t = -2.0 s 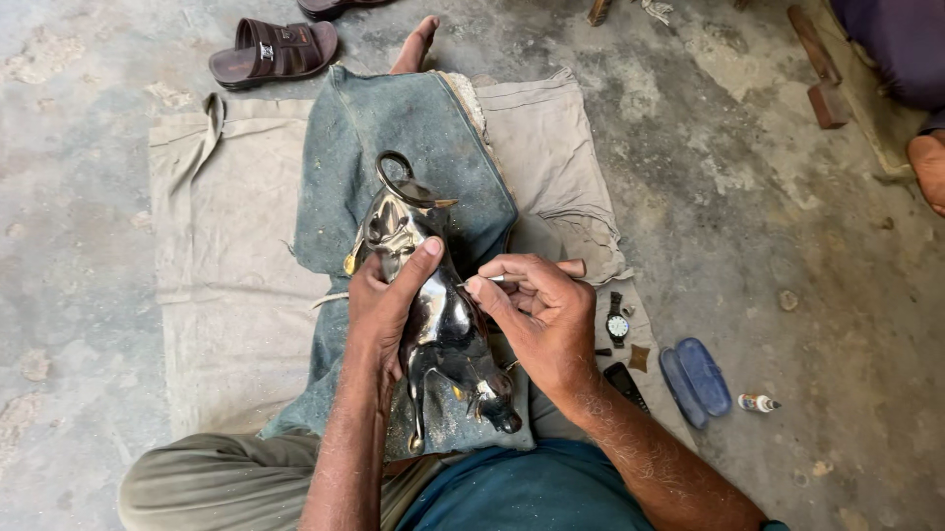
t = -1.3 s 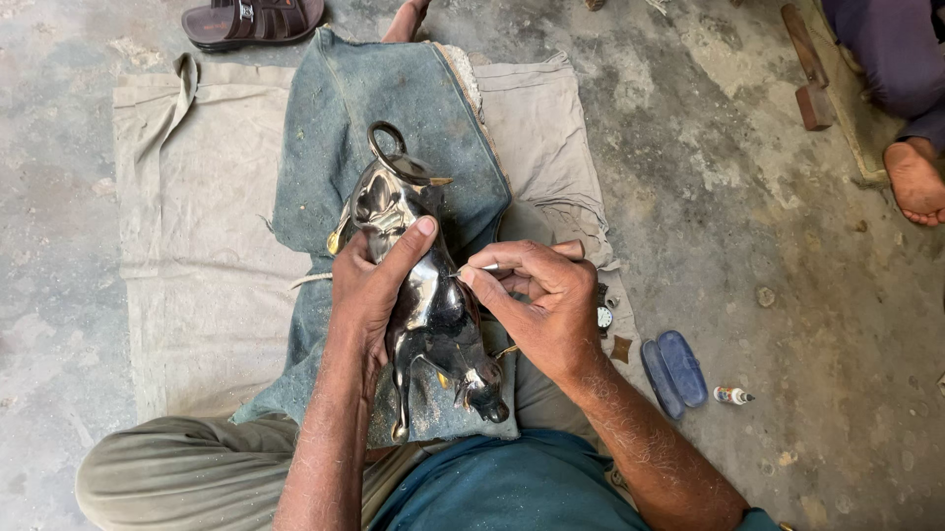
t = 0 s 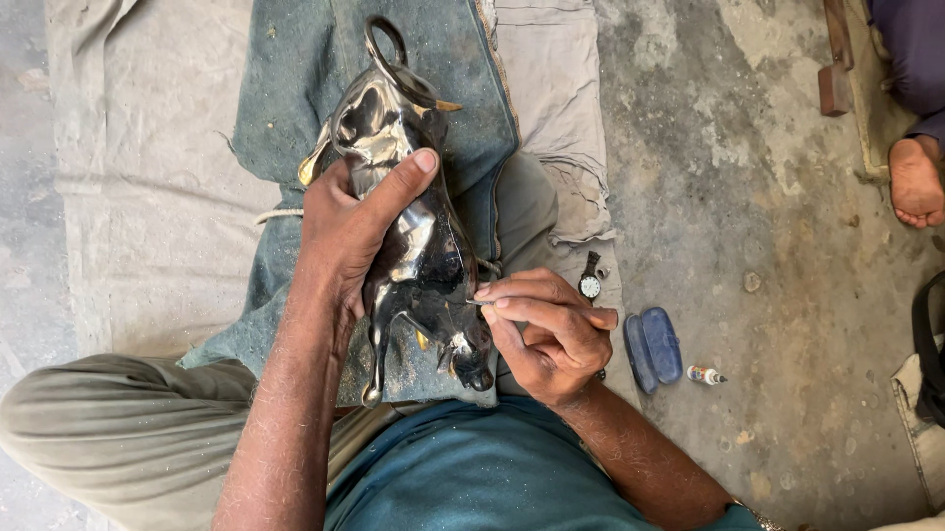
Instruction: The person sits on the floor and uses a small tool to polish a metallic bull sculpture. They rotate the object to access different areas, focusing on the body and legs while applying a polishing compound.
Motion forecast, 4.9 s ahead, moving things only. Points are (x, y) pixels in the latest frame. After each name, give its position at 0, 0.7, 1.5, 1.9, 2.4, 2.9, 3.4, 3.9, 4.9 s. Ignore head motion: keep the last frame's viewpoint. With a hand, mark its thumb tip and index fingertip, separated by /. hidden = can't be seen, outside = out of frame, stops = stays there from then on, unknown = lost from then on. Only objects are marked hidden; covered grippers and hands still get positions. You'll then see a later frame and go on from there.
shiny metal bull sculpture: (416, 236) (417, 236) (424, 240) (422, 237) (425, 232) (422, 231) (392, 239) (374, 263) (357, 280)
thin polishing tool with brown handle: (542, 310) (559, 288) (528, 205) (530, 217) (544, 261) (540, 315) hidden hidden (423, 233)
left hand: (424, 160)/(404, 161) (429, 163)/(402, 164) (437, 163)/(408, 165) (437, 163)/(408, 167) (440, 163)/(412, 165) (437, 159)/(408, 157) (393, 173)/(381, 168) (381, 186)/(352, 179) (358, 214)/(348, 192)
right hand: (485, 304)/(507, 306) (517, 288)/(528, 275) (479, 211)/(486, 195) (481, 227)/(487, 209) (493, 265)/(506, 251) (489, 309)/(508, 306) (562, 513)/(598, 517) unknown

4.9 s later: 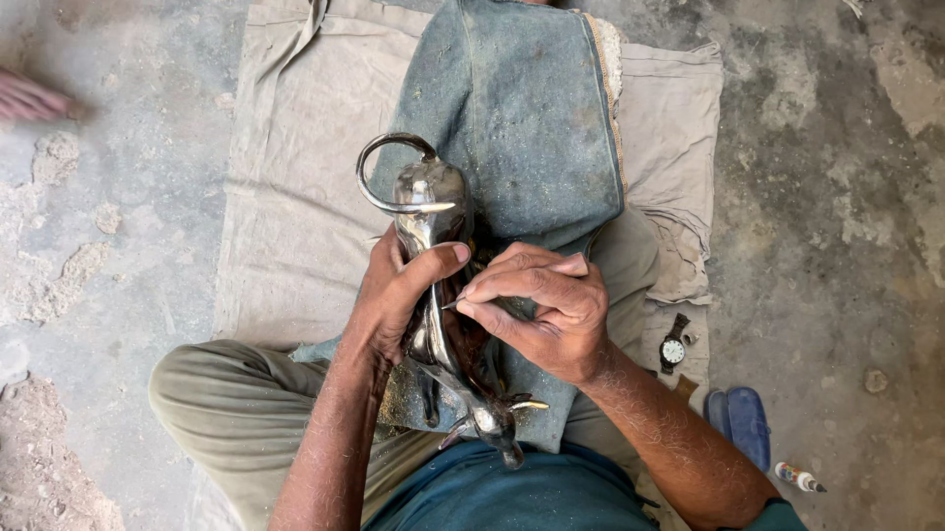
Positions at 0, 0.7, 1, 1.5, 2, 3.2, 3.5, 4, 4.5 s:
shiny metal bull sculpture: (443, 310) (439, 311) (446, 309) (445, 310) (426, 307) stops
thin polishing tool with brown handle: (512, 285) (534, 325) (539, 318) (541, 318) (525, 337) (517, 296) (520, 319) (521, 319) (528, 342)
left hand: (456, 252)/(449, 227) (451, 259)/(439, 227) (457, 257)/(444, 228) (456, 253)/(445, 224) (440, 251)/(435, 231) (434, 259)/(423, 236) stops
right hand: (464, 308)/(474, 292) (479, 335)/(490, 320) (484, 326)/(495, 310) (484, 329)/(495, 318) (471, 353)/(484, 344) (465, 316)/(476, 304) (470, 329)/(482, 316) (473, 334)/(484, 322) (473, 354)/(490, 342)

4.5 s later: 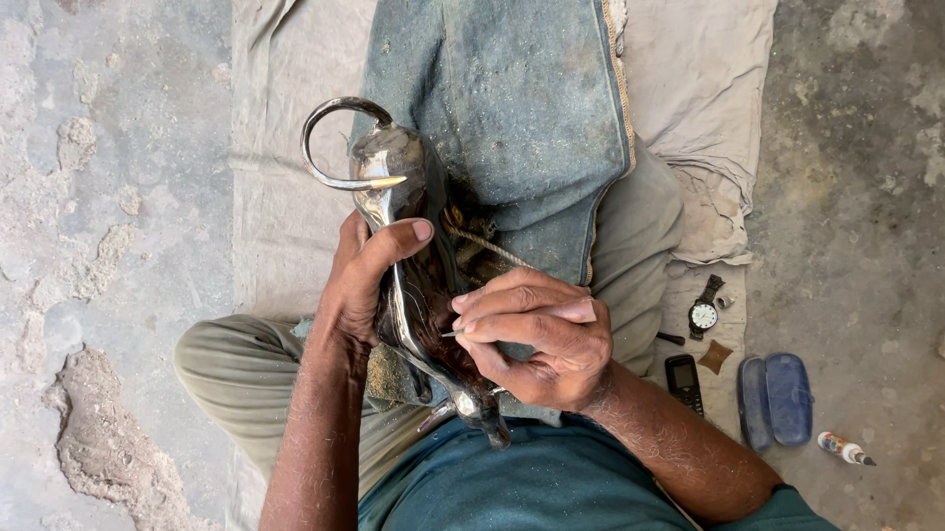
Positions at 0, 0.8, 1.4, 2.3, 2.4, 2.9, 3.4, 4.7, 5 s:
thin polishing tool with brown handle: (517, 322) (462, 315) (449, 318) (456, 327) (457, 328) (468, 336) (464, 314) (483, 335) (547, 334)
left hand: (417, 229)/(422, 202) (395, 236)/(430, 238) (409, 235)/(441, 222) (411, 234)/(431, 230) (411, 233)/(429, 232) (411, 237)/(430, 236) (408, 238)/(430, 236) (416, 235)/(434, 222) (441, 286)/(420, 250)
right hand: (460, 334)/(473, 324) (422, 346)/(428, 330) (407, 337)/(406, 325) (416, 346)/(414, 341) (417, 348)/(416, 345) (429, 360)/(428, 355) (424, 332)/(426, 322) (449, 355)/(451, 351) (533, 349)/(535, 331)

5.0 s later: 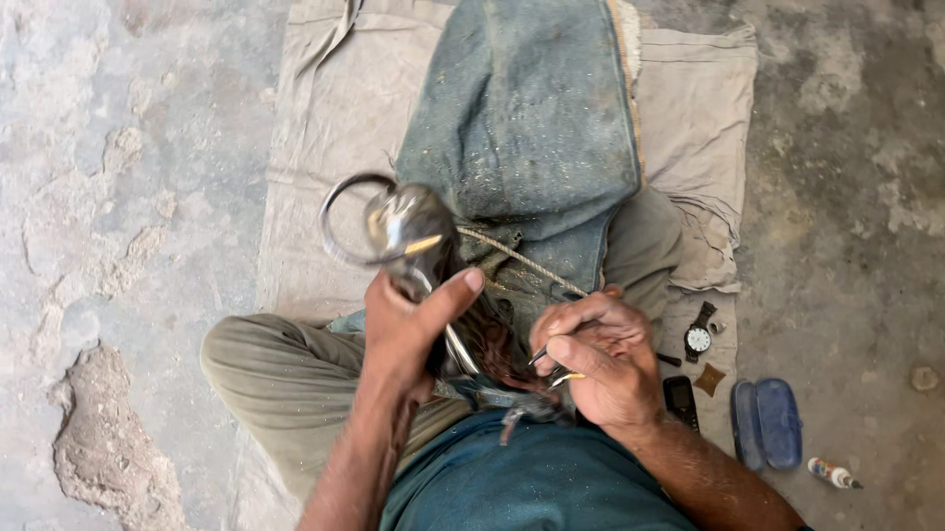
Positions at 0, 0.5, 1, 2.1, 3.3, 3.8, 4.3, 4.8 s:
shiny metal bull sculpture: (450, 295) (413, 364) (425, 383) (438, 382) (448, 376) stops
thin polishing tool with brown handle: (569, 327) (595, 407) (574, 425) (589, 427) (592, 413) (593, 420) (595, 419) (597, 427)
left hand: (472, 283)/(448, 255) (447, 358)/(407, 328) (460, 380)/(412, 349) (475, 384)/(426, 358) (486, 386)/(438, 358) (487, 381)/(442, 357) (491, 384)/(447, 359) (494, 384)/(452, 361)
right hand: (554, 341)/(558, 324) (539, 419)/(558, 404) (517, 422)/(537, 408) (532, 425)/(550, 411) (533, 411)/(549, 394) (531, 421)/(548, 405) (533, 420)/(549, 402) (535, 427)/(550, 414)

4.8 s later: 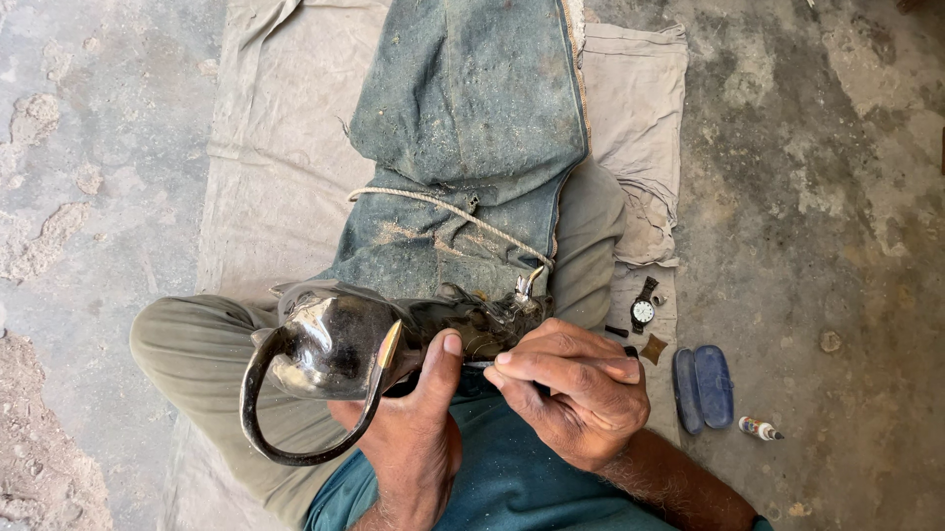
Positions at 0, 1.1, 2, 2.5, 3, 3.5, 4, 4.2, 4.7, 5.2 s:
shiny metal bull sculpture: (412, 335) (395, 354) (402, 350) (404, 351) (365, 302) (383, 239) (530, 313) (523, 289) (480, 280) (498, 282)
thin polishing tool with brown handle: (551, 367) (540, 359) (550, 356) (549, 360) (595, 293) (574, 275) (598, 361) (596, 326) (570, 193) (531, 275)
left hand: (453, 341)/(410, 322) (438, 373)/(407, 342) (445, 357)/(384, 334) (445, 357)/(390, 332) (367, 291)/(346, 272) (341, 200)/(350, 202) (574, 287)/(529, 253) (500, 243)/(500, 223) (451, 238)/(428, 252) (465, 240)/(448, 261)
right hand: (493, 375)/(507, 356) (501, 370)/(507, 351) (499, 359)/(507, 340) (501, 369)/(510, 348) (570, 295)/(575, 273) (560, 274)/(553, 263) (583, 389)/(587, 361) (554, 341)/(567, 320) (549, 210)/(556, 196) (493, 305)/(491, 285)

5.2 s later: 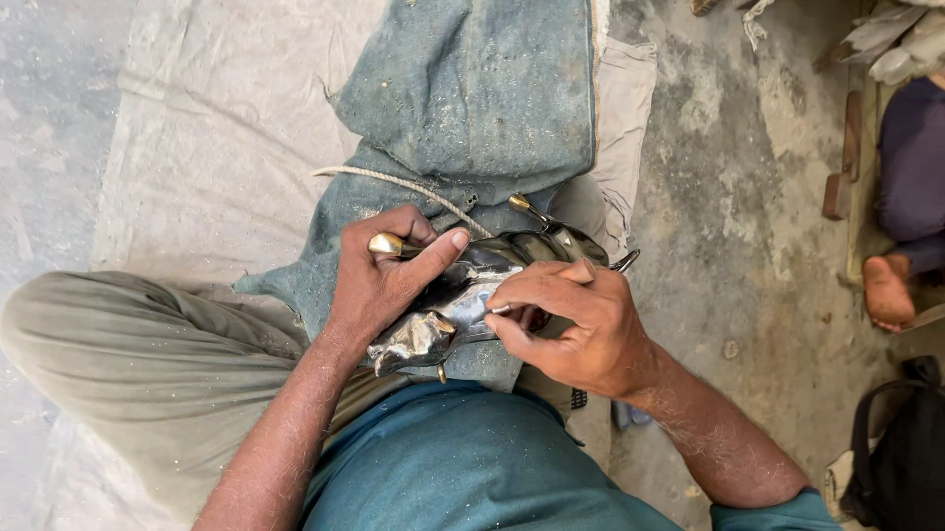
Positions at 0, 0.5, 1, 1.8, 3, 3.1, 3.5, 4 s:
shiny metal bull sculpture: (487, 288) (482, 284) (482, 286) (482, 283) (480, 288) (484, 289) (498, 287) (526, 289)
thin polishing tool with brown handle: (539, 291) (523, 289) (536, 301) (532, 293) (568, 312) (614, 298) (651, 220) (705, 168)
left hand: (457, 240)/(433, 260) (468, 236)/(441, 254) (468, 232)/(440, 255) (458, 233)/(434, 255) (455, 233)/(430, 249) (448, 235)/(424, 230) (448, 388)/(403, 292) (449, 387)/(412, 277)
right hand: (494, 318)/(498, 298) (484, 308)/(485, 291) (499, 320)/(498, 309) (493, 309)/(494, 294) (535, 317)/(540, 309) (592, 289)/(600, 283) (644, 220)/(651, 212) (702, 169)/(699, 168)

